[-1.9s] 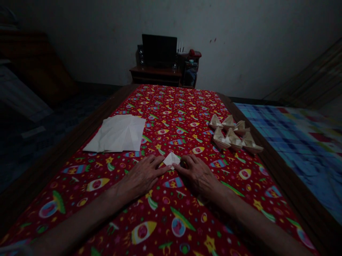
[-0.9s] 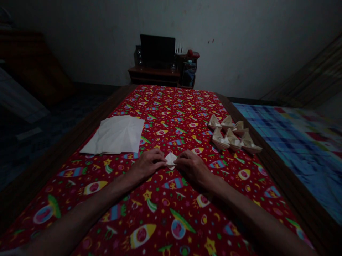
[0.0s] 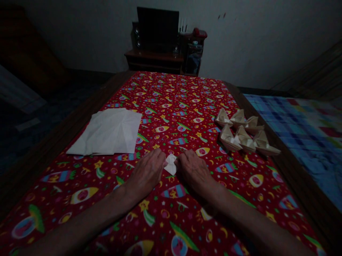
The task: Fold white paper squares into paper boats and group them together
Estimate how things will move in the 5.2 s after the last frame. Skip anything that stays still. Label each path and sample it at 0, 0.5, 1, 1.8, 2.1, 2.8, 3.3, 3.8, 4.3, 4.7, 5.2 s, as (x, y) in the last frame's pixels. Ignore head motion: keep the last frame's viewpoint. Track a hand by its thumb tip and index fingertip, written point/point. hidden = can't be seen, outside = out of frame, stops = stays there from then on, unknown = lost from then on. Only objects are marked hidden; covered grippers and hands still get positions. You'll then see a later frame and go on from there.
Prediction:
folded white paper boat: (171, 164) (171, 165) (171, 165) (169, 166) (169, 163) (167, 166) (167, 165) (168, 168) (169, 174) (168, 176) (170, 159)
left hand: (164, 162)/(164, 166) (163, 164)/(164, 166) (164, 162)/(168, 158) (165, 168)/(167, 170) (168, 169)/(167, 170) (161, 164)/(159, 169) (162, 164)/(158, 165) (165, 162)/(163, 163) (170, 165)/(170, 167) (167, 168)/(168, 170) (151, 154)/(151, 156)
right hand: (178, 163)/(180, 164) (182, 167)/(180, 170) (179, 175)/(174, 164) (178, 168)/(177, 167) (173, 172)/(173, 171) (175, 165)/(177, 166) (175, 165)/(176, 166) (178, 167)/(176, 164) (176, 166)/(175, 167) (176, 171)/(175, 175) (191, 158)/(191, 160)

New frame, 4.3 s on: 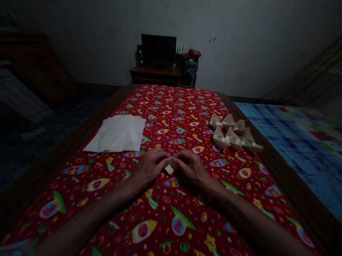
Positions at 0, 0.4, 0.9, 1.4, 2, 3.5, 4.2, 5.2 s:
folded white paper boat: (170, 166) (169, 168) (170, 154) (168, 152) (169, 155) (169, 164) stops
left hand: (170, 158)/(171, 160) (168, 160)/(168, 163) (154, 150)/(155, 152) (155, 153)/(156, 156) (155, 152)/(155, 156) (164, 167)/(168, 158) (165, 165)/(167, 159) (163, 161)/(161, 165)
right hand: (175, 159)/(174, 161) (176, 163)/(175, 167) (188, 154)/(188, 155) (179, 160)/(178, 152) (183, 152)/(184, 158) (174, 165)/(178, 170) (176, 166)/(175, 165) (179, 163)/(181, 166)

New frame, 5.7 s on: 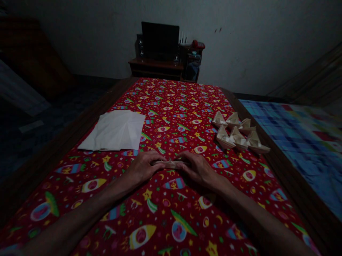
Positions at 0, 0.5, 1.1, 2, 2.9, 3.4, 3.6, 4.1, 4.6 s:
folded white paper boat: (170, 164) (170, 161) (171, 164) (171, 167) (172, 160) (172, 157) (171, 155) (171, 164) (171, 162)
left hand: (165, 164)/(166, 164) (159, 159)/(158, 162) (165, 163)/(162, 168) (164, 167)/(161, 173) (167, 163)/(169, 153) (160, 156)/(161, 145) (159, 155)/(159, 154) (164, 159)/(165, 159) (168, 165)/(171, 156)
right hand: (180, 165)/(178, 162) (184, 161)/(190, 167) (179, 166)/(180, 172) (185, 171)/(186, 176) (183, 157)/(181, 160) (186, 155)/(185, 160) (186, 155)/(185, 159) (180, 164)/(179, 165) (184, 163)/(179, 167)

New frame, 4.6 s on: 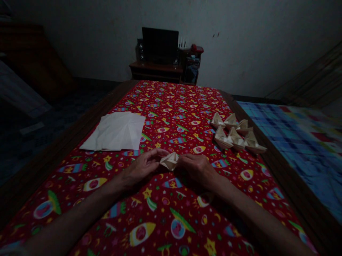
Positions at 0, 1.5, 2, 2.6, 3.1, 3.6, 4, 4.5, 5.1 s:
folded white paper boat: (170, 161) (172, 167) (171, 167) (170, 160) (181, 156) (210, 143) (228, 141) (226, 140) (223, 139)
left hand: (167, 163)/(170, 155) (164, 161)/(163, 164) (169, 162)/(162, 159) (169, 152)/(172, 146) (180, 153)/(178, 143) (176, 147)/(177, 142) (176, 149)/(179, 147) stops
right hand: (183, 163)/(178, 167) (181, 162)/(181, 166) (179, 165)/(181, 167) (180, 156)/(180, 153) (186, 154)/(184, 161) (212, 138)/(212, 147) (233, 132)/(236, 137) (230, 132)/(231, 137) (225, 134)/(229, 141)

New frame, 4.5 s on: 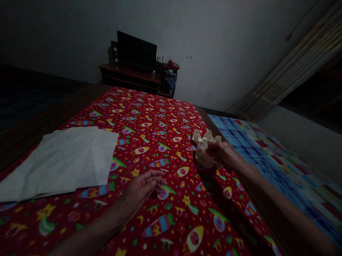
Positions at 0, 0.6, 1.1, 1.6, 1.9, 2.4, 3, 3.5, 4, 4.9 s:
white paper sheet: (75, 159) (75, 159) (75, 159) (75, 159) (75, 159) (75, 159) (77, 155) (73, 157) (83, 158) (158, 200)
left hand: (161, 180)/(163, 175) (161, 180)/(164, 177) (162, 180)/(164, 177) (162, 181)/(165, 178) (163, 182)/(165, 178) (105, 181)/(112, 166) (98, 185)/(103, 175) (98, 185)/(109, 170) (104, 177)/(102, 180) (133, 208)/(149, 203)

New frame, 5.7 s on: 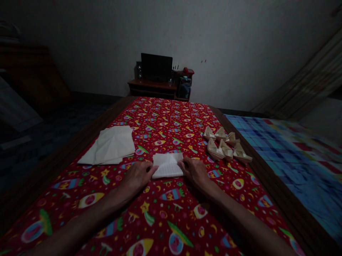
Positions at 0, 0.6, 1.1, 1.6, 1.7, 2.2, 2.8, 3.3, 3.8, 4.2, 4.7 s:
white paper sheet: (168, 166) (168, 160) (169, 157) (168, 156) (169, 156) (169, 161) (172, 164) (173, 170) (173, 174) (174, 170) (173, 167)
left hand: (157, 166)/(150, 175) (177, 185)/(180, 167) (173, 187)/(178, 171) (171, 187)/(174, 181) (169, 188)/(173, 182) (147, 188)/(157, 177) (157, 180)/(166, 164) (155, 172)/(166, 166) (164, 188)/(165, 188) (161, 181)/(165, 181) (163, 170)/(158, 178)
right hand: (181, 163)/(183, 166) (181, 161)/(183, 166) (180, 161)/(183, 166) (178, 168)/(173, 157) (170, 183)/(168, 165) (182, 190)/(178, 173) (167, 181)/(161, 168) (175, 183)/(168, 180) (181, 186)/(176, 183) (185, 183)/(180, 182) (183, 170)/(184, 175)

